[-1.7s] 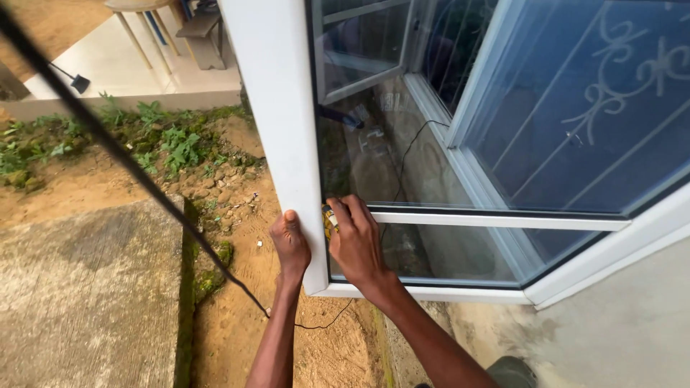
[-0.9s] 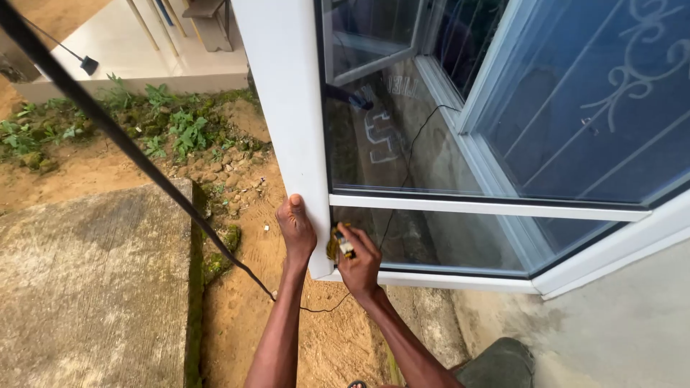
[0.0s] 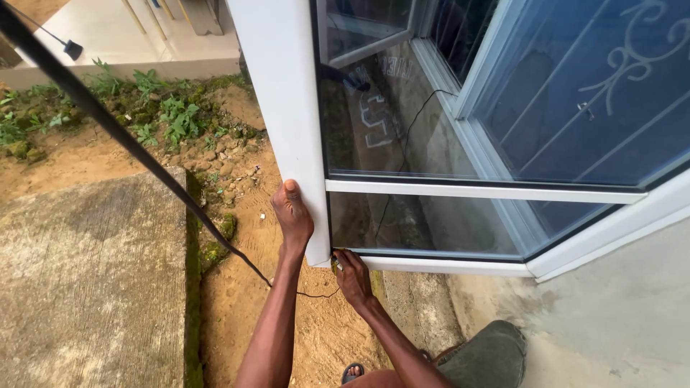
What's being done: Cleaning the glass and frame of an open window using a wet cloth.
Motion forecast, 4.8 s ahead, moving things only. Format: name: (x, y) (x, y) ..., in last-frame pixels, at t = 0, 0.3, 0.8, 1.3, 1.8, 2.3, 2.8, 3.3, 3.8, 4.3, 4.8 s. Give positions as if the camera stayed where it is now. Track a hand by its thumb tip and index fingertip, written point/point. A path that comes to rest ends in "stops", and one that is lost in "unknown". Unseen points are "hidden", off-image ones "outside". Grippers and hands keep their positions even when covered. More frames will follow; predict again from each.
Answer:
yellow and black patterned cloth: (337, 260) (338, 255) (361, 257) (471, 264) (431, 274) (372, 277) (442, 281) (419, 282) (470, 278) (442, 277) (484, 283)
white-framed glass window sash: (458, 127) (455, 128) (456, 134) (452, 138) (451, 139) (445, 142) stops
left hand: (285, 184)/(301, 201) (285, 185)/(302, 202) (283, 186)/(297, 204) (281, 188)/(295, 205) (284, 187)/(297, 204) (277, 193)/(291, 209) (274, 194)/(289, 207) (276, 193)/(285, 206) (282, 195)/(293, 211) (279, 193)/(288, 207) (275, 196)/(285, 207)
right hand: (336, 263)/(332, 252) (333, 270)/(334, 250) (364, 270)/(356, 255) (477, 275)/(470, 260) (419, 272)/(429, 269) (361, 275)/(368, 271) (450, 279)/(460, 279) (422, 274)/(423, 278) (488, 272)/(486, 272) (448, 268)/(449, 270) (490, 280)/(500, 277)

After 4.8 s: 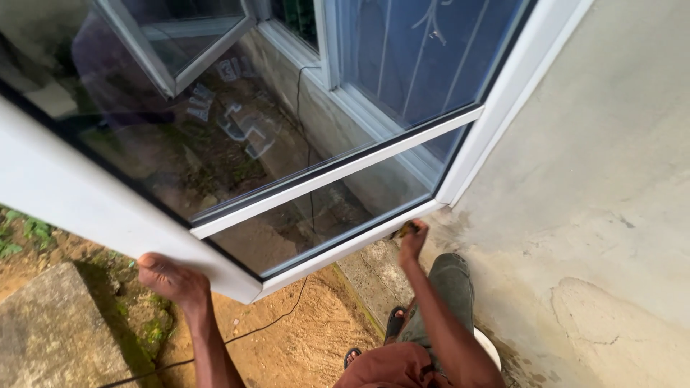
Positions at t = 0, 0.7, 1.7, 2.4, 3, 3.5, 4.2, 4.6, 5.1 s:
yellow and black patterned cloth: (404, 231) (417, 217) (441, 212) (441, 213) (437, 210) (432, 211) (370, 241) (321, 266) (303, 280)
white-framed glass window sash: (296, 124) (298, 124) (298, 126) (301, 124) (294, 123) (297, 122) (296, 121) (294, 123) (283, 129)
left hand: (148, 262)/(172, 264) (152, 267)/(164, 281) (150, 265)/(159, 272) (153, 264)/(163, 277) (143, 270)/(153, 277) (148, 265)/(158, 272) (151, 256)/(186, 260) (152, 257)/(186, 261) (142, 251)/(181, 256)
right hand: (407, 225)/(413, 219) (421, 208)/(422, 207) (446, 208)/(447, 207) (447, 212)/(454, 202) (448, 210)/(445, 210) (432, 207)/(442, 198) (370, 237)/(382, 229) (316, 265)/(317, 255) (301, 277)/(305, 270)

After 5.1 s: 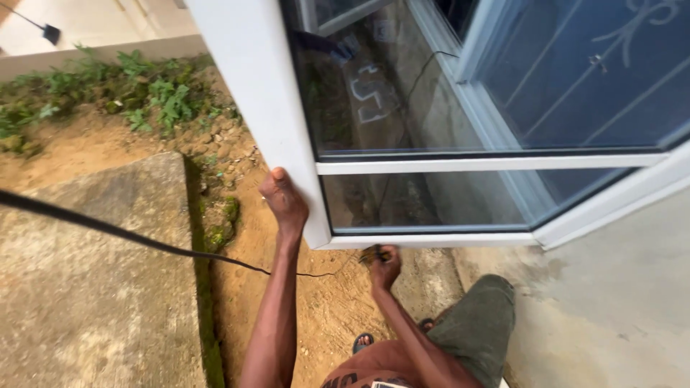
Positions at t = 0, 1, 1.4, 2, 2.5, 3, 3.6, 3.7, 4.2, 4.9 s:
yellow and black patterned cloth: (372, 255) (321, 252) (336, 264) (322, 258) (320, 249) (324, 223) (339, 245) (336, 239) (328, 186) (300, 158)
white-framed glass window sash: (447, 108) (440, 108) (443, 112) (445, 110) (447, 109) (457, 111) (469, 112) (466, 106) (465, 101) (471, 95)
left hand: (277, 171)/(298, 188) (275, 175)/(293, 188) (277, 174)/(292, 188) (275, 173)/(289, 188) (281, 173)/(295, 188) (286, 170)/(304, 185) (287, 174)/(305, 189) (285, 174)/(302, 190) (286, 170)/(306, 183) (252, 183)/(290, 165)
right hand: (371, 252)/(377, 247) (322, 245)/(323, 241) (340, 257)/(340, 256) (329, 254)/(326, 252) (331, 238)/(327, 236) (334, 216)/(330, 210) (338, 237)/(337, 236) (334, 232)/(334, 230) (325, 182)/(341, 197) (278, 176)/(257, 163)

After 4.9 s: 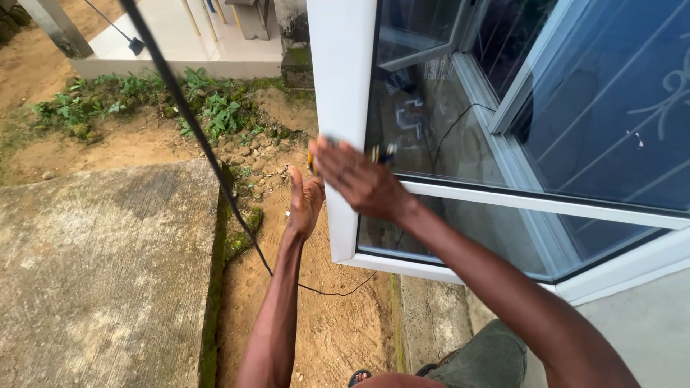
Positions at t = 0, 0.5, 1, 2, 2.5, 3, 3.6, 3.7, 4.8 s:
yellow and black patterned cloth: (347, 158) (352, 241) (359, 254) (362, 181) (374, 181) (367, 174) (410, 183) (430, 184) (459, 196)
white-framed glass window sash: (501, 135) (487, 143) (484, 149) (501, 133) (498, 132) (500, 134) (501, 134) (503, 132) (506, 114)
left hand: (291, 182)/(326, 174) (318, 175)/(343, 180) (320, 176)/(340, 195) (326, 168)/(337, 194) (325, 167)/(338, 191) (320, 167)/(337, 191) (317, 167)/(333, 191) (317, 167)/(331, 192) (320, 168)/(336, 197)
right hand: (325, 170)/(310, 156) (338, 256)/(325, 247) (347, 273)/(335, 267) (373, 171)/(363, 169) (362, 185)/(367, 170) (375, 178)/(374, 165) (415, 186)/(417, 174) (435, 189)/(439, 176) (461, 193)/(460, 175)

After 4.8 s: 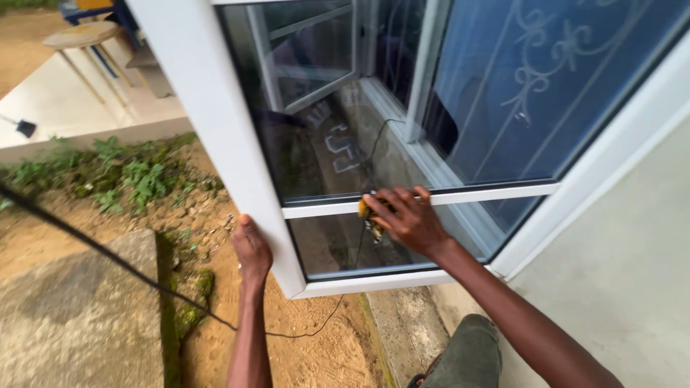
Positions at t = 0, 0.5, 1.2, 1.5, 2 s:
yellow and black patterned cloth: (372, 213) (486, 207) (551, 209) (501, 249) (495, 279)
white-framed glass window sash: (394, 135) (401, 138) (409, 143) stops
left hand: (244, 219)/(269, 241) (242, 224)/(269, 244) (252, 232)/(261, 252) (251, 233)/(259, 250) (245, 234)/(256, 252)
right hand: (374, 210)/(366, 196) (487, 206)/(490, 187) (556, 215)/(584, 191) (505, 246)/(509, 246) (495, 280)/(517, 279)

